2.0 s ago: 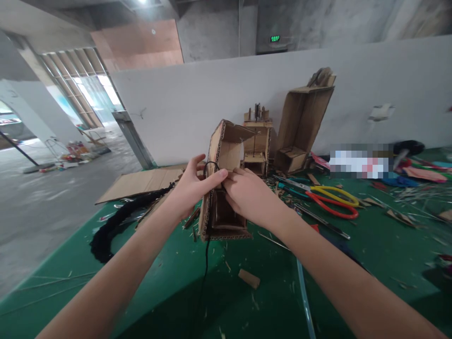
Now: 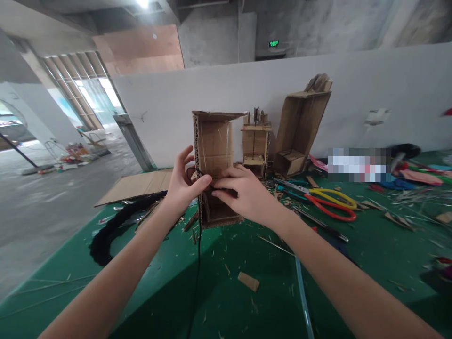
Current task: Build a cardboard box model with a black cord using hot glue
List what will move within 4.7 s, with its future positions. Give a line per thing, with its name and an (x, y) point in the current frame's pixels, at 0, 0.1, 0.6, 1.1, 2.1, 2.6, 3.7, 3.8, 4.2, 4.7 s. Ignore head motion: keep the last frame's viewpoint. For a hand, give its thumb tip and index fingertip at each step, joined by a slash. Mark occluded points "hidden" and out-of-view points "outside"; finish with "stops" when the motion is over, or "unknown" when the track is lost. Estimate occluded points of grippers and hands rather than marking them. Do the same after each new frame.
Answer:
open cardboard box model with shelf: (218, 169) (218, 169) (218, 172) (226, 183) (233, 178) stops
thin black cord: (199, 243) (200, 243) (200, 245) (210, 250) (211, 253) (212, 245) (211, 250) (210, 251) (212, 249) (172, 252)
left hand: (210, 176)/(196, 148) (211, 177)/(196, 148) (211, 178)/(197, 150) (221, 199)/(211, 168) (221, 206)/(213, 217) (215, 210)/(205, 213) (222, 223)/(210, 215) (221, 224)/(211, 221) (217, 210)/(204, 221) (228, 160)/(217, 128)
right hand: (215, 192)/(209, 190) (218, 188)/(213, 191) (218, 185)/(218, 190) (245, 163)/(253, 186) (227, 197)/(230, 191) (224, 203)/(228, 201) (221, 214)/(225, 196) (225, 210)/(226, 201) (233, 195)/(233, 197) (239, 151)/(234, 151)

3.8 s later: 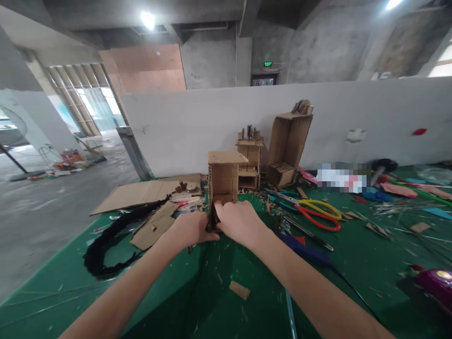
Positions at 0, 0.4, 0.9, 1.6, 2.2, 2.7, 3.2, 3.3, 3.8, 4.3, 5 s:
thin black cord: (205, 261) (207, 258) (168, 262) stops
left hand: (216, 234)/(206, 231) (212, 220)/(200, 231) (223, 175)/(214, 146) (223, 168)/(225, 158) stops
right hand: (220, 220)/(221, 211) (227, 206)/(228, 208) (233, 166)/(229, 165) (238, 172)/(236, 172) (236, 174)/(235, 173) (237, 175)/(236, 173) (235, 180)/(234, 180) (234, 178)/(235, 178) (234, 177)/(235, 177) (235, 179)/(234, 178) (233, 180)/(232, 181)

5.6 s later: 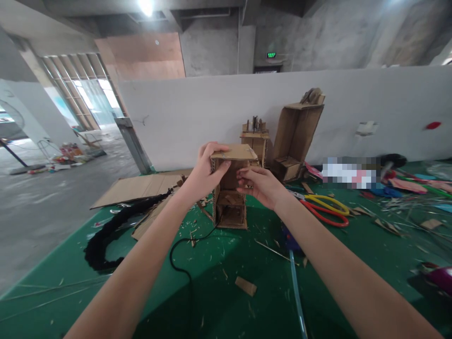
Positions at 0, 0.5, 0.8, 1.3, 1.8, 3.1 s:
left hand: (227, 163)/(229, 151) (227, 164)/(230, 150) (228, 164)/(230, 151) (228, 164)/(230, 150) (228, 164)/(230, 150) (228, 170)/(224, 141)
right hand: (241, 173)/(241, 172) (241, 189)/(240, 191) (246, 187)/(245, 191) (243, 175)/(243, 175) (262, 199)/(256, 196) (279, 208)/(270, 210)

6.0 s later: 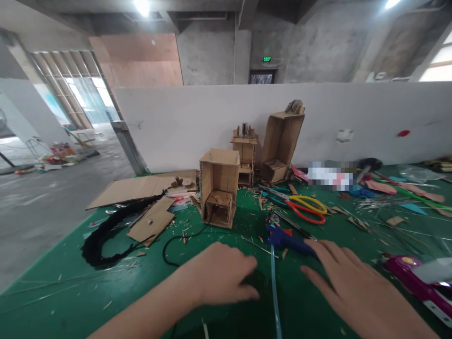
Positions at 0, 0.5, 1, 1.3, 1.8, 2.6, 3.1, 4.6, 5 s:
thin black cord: (164, 254) (164, 254) (164, 254) (164, 254) (164, 254) (177, 269) (176, 259) (178, 264) (178, 264)
blue hot glue gun: (285, 240) (281, 221) (269, 216) (269, 217) (270, 219) (270, 219) (270, 219) (243, 236) (242, 238)
left hand: (254, 300)/(241, 281) (215, 208)/(213, 203) (209, 204)/(205, 181) (209, 207)/(210, 184) (209, 209)/(211, 185) (213, 223)/(208, 226) (207, 211)/(196, 219) (215, 213)/(206, 177) unknown
right hand: (303, 262)/(298, 240) (302, 225)/(289, 220) (282, 217)/(268, 206) (229, 213)/(228, 205) (223, 209)/(219, 204) (220, 209)/(219, 210) (219, 212)/(218, 207) (257, 238)/(244, 222) (252, 240)/(243, 228)

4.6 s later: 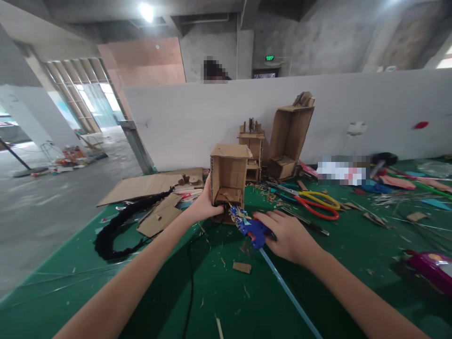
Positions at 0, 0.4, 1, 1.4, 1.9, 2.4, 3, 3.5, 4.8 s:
blue hot glue gun: (254, 229) (253, 231) (256, 232) (257, 230) (263, 217) (265, 213) (266, 213) (266, 214) (277, 212)
right hand: (269, 232)/(255, 215) (264, 234)/(254, 222) (266, 235)/(256, 224) (265, 235)/(254, 222) (268, 230)/(267, 231) (269, 230)/(270, 232) (269, 229)/(267, 230) (270, 229)/(273, 232) (276, 226)/(277, 228)

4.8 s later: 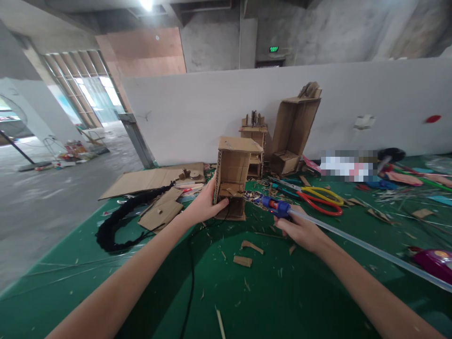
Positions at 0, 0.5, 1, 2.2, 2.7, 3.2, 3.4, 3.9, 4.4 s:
blue hot glue gun: (278, 207) (293, 222) stops
right hand: (277, 221)/(278, 223) (306, 224)/(292, 207) (250, 200)/(250, 177) (235, 198)/(236, 189) stops

